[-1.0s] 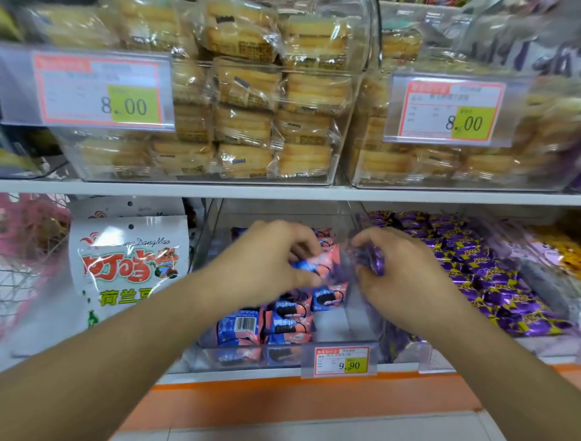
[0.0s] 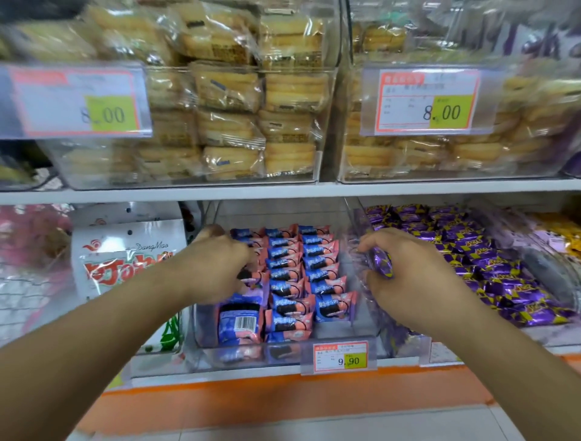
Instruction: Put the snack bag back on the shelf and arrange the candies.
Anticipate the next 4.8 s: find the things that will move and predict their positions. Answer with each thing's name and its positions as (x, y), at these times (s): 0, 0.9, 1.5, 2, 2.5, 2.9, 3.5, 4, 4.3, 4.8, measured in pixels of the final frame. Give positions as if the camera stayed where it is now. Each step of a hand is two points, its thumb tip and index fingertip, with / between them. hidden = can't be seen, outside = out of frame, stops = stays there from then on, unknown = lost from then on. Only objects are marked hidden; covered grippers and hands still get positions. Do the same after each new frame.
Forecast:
pink and blue cookie packet: (249, 280) (354, 307) (342, 324) stops
pink and blue cookie packet: (240, 325) hidden hidden (241, 324) (297, 268) (297, 276) (313, 260) (307, 258) (318, 281) (346, 322)
left hand: (250, 287)/(255, 266) (348, 313)/(339, 299) (327, 316)/(318, 306) (248, 328)/(246, 298) (281, 284)/(266, 270) (277, 268)/(281, 262) (296, 273)/(287, 266) (296, 270)/(282, 266) (311, 287)/(314, 262) (337, 331)/(334, 313)
right hand: (371, 274)/(360, 254) (372, 268)/(364, 253) (371, 272)/(362, 253) (375, 277)/(362, 258) (328, 268)/(314, 254) (310, 275)/(304, 256) (335, 258)/(331, 248) (330, 271)/(326, 258) (339, 279)/(330, 269) (372, 266)/(359, 253)

